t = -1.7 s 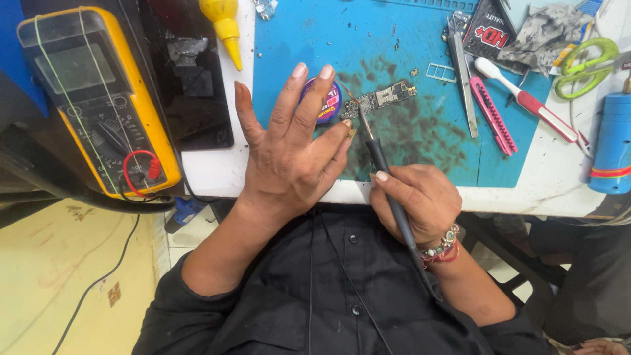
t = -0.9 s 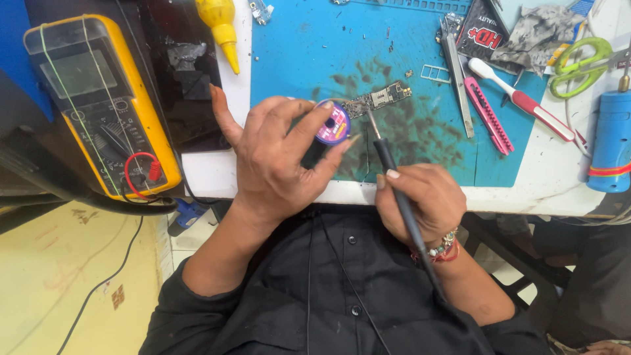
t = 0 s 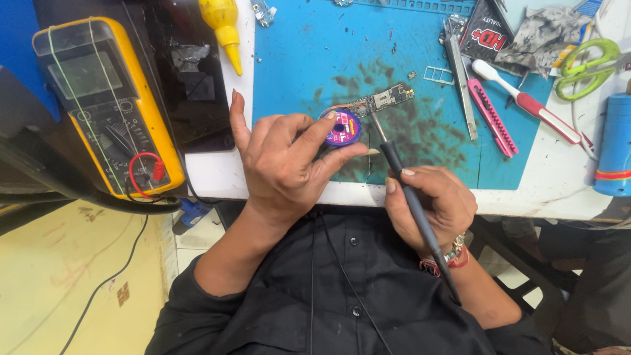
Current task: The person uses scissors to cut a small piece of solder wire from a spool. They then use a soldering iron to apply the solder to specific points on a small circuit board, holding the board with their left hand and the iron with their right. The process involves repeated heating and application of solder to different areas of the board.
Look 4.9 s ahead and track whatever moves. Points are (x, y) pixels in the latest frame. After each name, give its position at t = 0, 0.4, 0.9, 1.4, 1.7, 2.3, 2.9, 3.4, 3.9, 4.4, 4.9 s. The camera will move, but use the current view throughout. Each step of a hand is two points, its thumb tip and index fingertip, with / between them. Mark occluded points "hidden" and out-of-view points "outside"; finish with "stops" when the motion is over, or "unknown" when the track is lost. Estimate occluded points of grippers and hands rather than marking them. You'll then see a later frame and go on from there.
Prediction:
purple solder wick spool: (340, 127) (340, 128) (346, 133) (351, 122) (353, 121) (356, 122) (330, 112) (322, 118) (321, 118) (320, 113) (319, 110)
left hand: (361, 152)/(333, 118) (361, 151)/(333, 119) (374, 149)/(338, 133) (380, 136)/(342, 125) (381, 135)/(350, 118) (383, 136)/(351, 117) (332, 135)/(317, 102) (347, 142)/(347, 128) stops
right hand: (392, 178)/(407, 170) (391, 177)/(407, 171) (396, 175)/(412, 166) (391, 174)/(408, 167) (390, 176)/(407, 167) (384, 176)/(399, 168) (383, 173)/(397, 167) (381, 175)/(394, 168) (378, 176)/(392, 168) stops

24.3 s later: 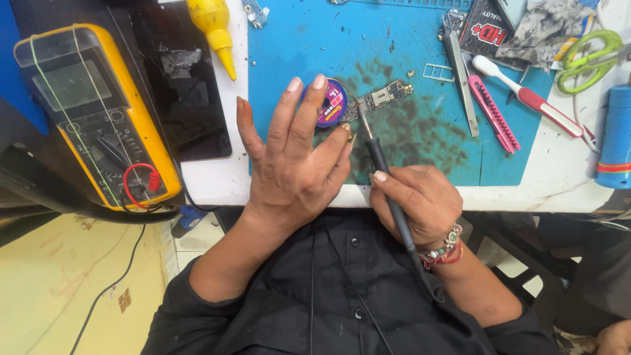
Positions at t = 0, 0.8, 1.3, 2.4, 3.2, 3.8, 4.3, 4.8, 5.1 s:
purple solder wick spool: (324, 102) (325, 101) (325, 100) (325, 100) (326, 98) (325, 99) (322, 108) (286, 117) (281, 122)
dark-handled soldering iron: (390, 191) (390, 192) (389, 194) (392, 197) (395, 192) (414, 194) (427, 191) (410, 138) (388, 106)
left hand: (345, 146)/(342, 136) (346, 147)/(342, 135) (346, 147)/(343, 133) (345, 147)/(342, 133) (345, 146)/(340, 133) (345, 144)/(328, 113) (335, 131)/(317, 85) (314, 136)/(264, 89) (310, 142)/(258, 97)
right hand: (377, 179)/(378, 172) (377, 179)/(378, 174) (377, 182)/(378, 178) (378, 183)/(381, 181) (380, 177)/(386, 172) (398, 178)/(413, 175) (408, 173)/(416, 163) (360, 146)/(410, 99) (342, 125)/(390, 65)

